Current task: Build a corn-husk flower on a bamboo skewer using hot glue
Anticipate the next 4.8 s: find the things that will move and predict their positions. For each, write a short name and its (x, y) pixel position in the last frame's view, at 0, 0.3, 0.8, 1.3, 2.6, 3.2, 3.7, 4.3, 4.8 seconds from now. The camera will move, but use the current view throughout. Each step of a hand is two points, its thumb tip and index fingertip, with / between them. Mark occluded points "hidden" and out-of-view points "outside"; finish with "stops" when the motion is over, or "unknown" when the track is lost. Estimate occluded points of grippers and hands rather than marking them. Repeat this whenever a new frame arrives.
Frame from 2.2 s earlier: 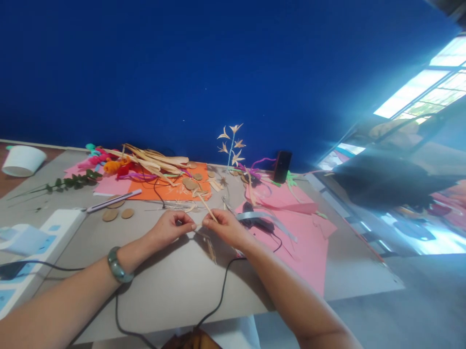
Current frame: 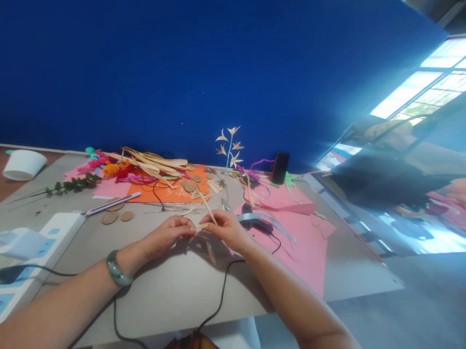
thin wooden stick with pink end: (216, 223) (216, 225) (220, 227) (221, 226) (209, 236) (208, 235) (211, 239) (219, 223) (208, 238)
small corn-husk petal: (197, 232) (196, 231) (197, 231) (198, 223) (194, 232) (193, 233) (197, 229) (197, 220) (197, 227)
right hand: (201, 226)/(202, 225) (200, 228)/(200, 227) (208, 211)/(201, 219) (207, 218)/(206, 215) (199, 221)/(202, 229) (196, 225)/(202, 230) (199, 222)/(206, 229) (209, 214)/(216, 220) (195, 224)/(201, 236)

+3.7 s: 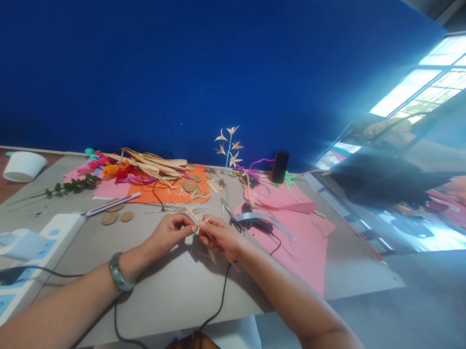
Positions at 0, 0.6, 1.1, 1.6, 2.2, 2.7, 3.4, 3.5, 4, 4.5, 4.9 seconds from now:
thin wooden stick with pink end: (211, 238) (219, 223) (208, 237) (213, 238) (208, 240) (215, 235) (208, 238) (209, 240) (222, 226) (214, 236) (238, 212)
small corn-husk petal: (197, 229) (197, 220) (197, 227) (196, 225) (194, 229) (196, 222) (197, 225) (198, 226) (195, 220) (196, 226) (186, 213)
left hand: (198, 227)/(194, 231) (195, 223)/(191, 228) (198, 229)/(195, 232) (196, 226)/(192, 228) (197, 227)/(193, 230) (195, 224)/(191, 227) (197, 227)/(195, 228) (197, 227)/(195, 228) (194, 221)/(188, 225) (196, 225)/(191, 228) (185, 215)/(183, 218)
right hand: (199, 221)/(206, 229) (209, 214)/(216, 220) (195, 223)/(201, 235) (200, 218)/(205, 232) (192, 227)/(196, 234) (203, 216)/(210, 231) (194, 223)/(201, 240) (195, 222)/(203, 239) (209, 207)/(214, 221) (201, 216)/(209, 234) (223, 209)/(227, 213)

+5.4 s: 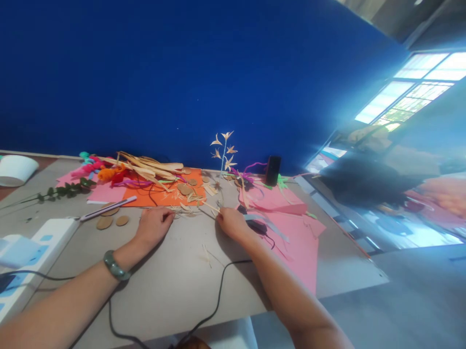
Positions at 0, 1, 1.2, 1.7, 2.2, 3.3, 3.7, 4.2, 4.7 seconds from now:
thin wooden stick with pink end: (229, 219) (209, 231) (209, 230) (209, 228) (210, 228) (203, 237) (205, 238) (223, 224) (212, 228)
small corn-husk petal: hidden (190, 236) (193, 239) (193, 231) (193, 229) (190, 230) (192, 230) (188, 224) (188, 237)
left hand: (173, 215)/(175, 216) (193, 230)/(189, 233) (192, 233)/(191, 236) (194, 233)/(190, 233) (196, 231)/(190, 234) (195, 228)/(190, 234) (196, 230)/(192, 234) (191, 224)/(185, 228) (187, 231)/(187, 233)
right hand: (221, 216)/(220, 217) (195, 231)/(198, 233) (193, 229)/(197, 232) (197, 224)/(201, 228) (196, 225)/(200, 228) (192, 226)/(197, 233) (193, 223)/(198, 233) (213, 206)/(215, 217) (199, 223)/(204, 229)

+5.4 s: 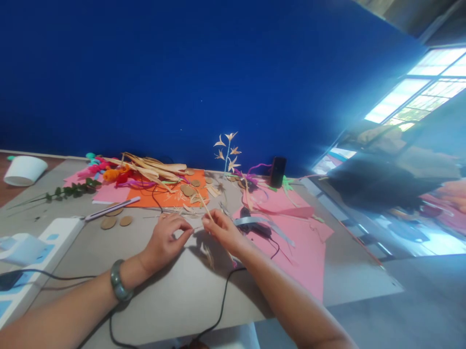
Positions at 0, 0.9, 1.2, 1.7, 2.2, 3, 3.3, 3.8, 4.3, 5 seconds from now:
thin wooden stick with pink end: (216, 226) (207, 238) (207, 238) (207, 240) (209, 238) (207, 237) (209, 237) (207, 233) (209, 235) (206, 238)
right hand: (203, 222)/(205, 223) (197, 227)/(199, 237) (195, 228)/(199, 235) (196, 224)/(200, 235) (203, 224)/(205, 233) (197, 224)/(202, 234) (201, 223)/(206, 232) (197, 225)/(204, 230) (201, 221)/(208, 232) (193, 225)/(199, 240)

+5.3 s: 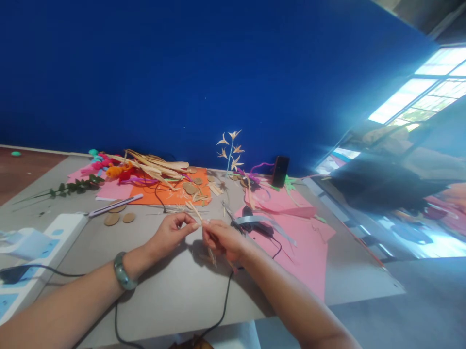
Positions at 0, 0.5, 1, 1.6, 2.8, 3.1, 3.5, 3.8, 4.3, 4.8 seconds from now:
thin wooden stick with pink end: (211, 234) (211, 233) (215, 231) (213, 237) (215, 228) (214, 229) (214, 227) (215, 232) (218, 226) (218, 221)
small corn-husk petal: (200, 224) (199, 223) (199, 222) (183, 212) hidden hidden hidden hidden hidden hidden
small corn-husk petal: hidden hidden hidden hidden (203, 245) (202, 244) (199, 234) (196, 230) (197, 232) (201, 229)
left hand: (199, 224)/(195, 229) (198, 223)/(193, 228) (197, 222)/(193, 227) (181, 213)/(183, 213) (202, 241)/(199, 243) (201, 240)/(198, 242) (198, 228)/(196, 233) stops
right hand: (202, 220)/(207, 238) (199, 223)/(203, 232) (206, 216)/(212, 236) (208, 249)/(210, 248) (202, 229)/(206, 233) (200, 232)/(204, 235) (196, 242)/(204, 227) (202, 233)/(198, 231) (204, 224)/(204, 222) (208, 216)/(208, 228)

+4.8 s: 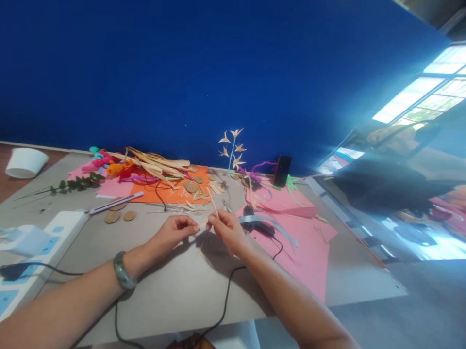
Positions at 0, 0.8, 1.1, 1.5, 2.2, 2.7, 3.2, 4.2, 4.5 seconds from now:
thin wooden stick with pink end: (219, 220) (220, 221) (224, 219) (221, 222) (221, 220) (217, 221) (210, 235) (214, 229) (212, 233)
right hand: (209, 216)/(208, 227) (211, 213)/(210, 225) (214, 211)/(212, 215) (206, 217)/(211, 228) (207, 217)/(210, 225) (205, 220)/(210, 220) (198, 224)/(203, 237) (206, 219)/(210, 224) (199, 225)/(202, 232)

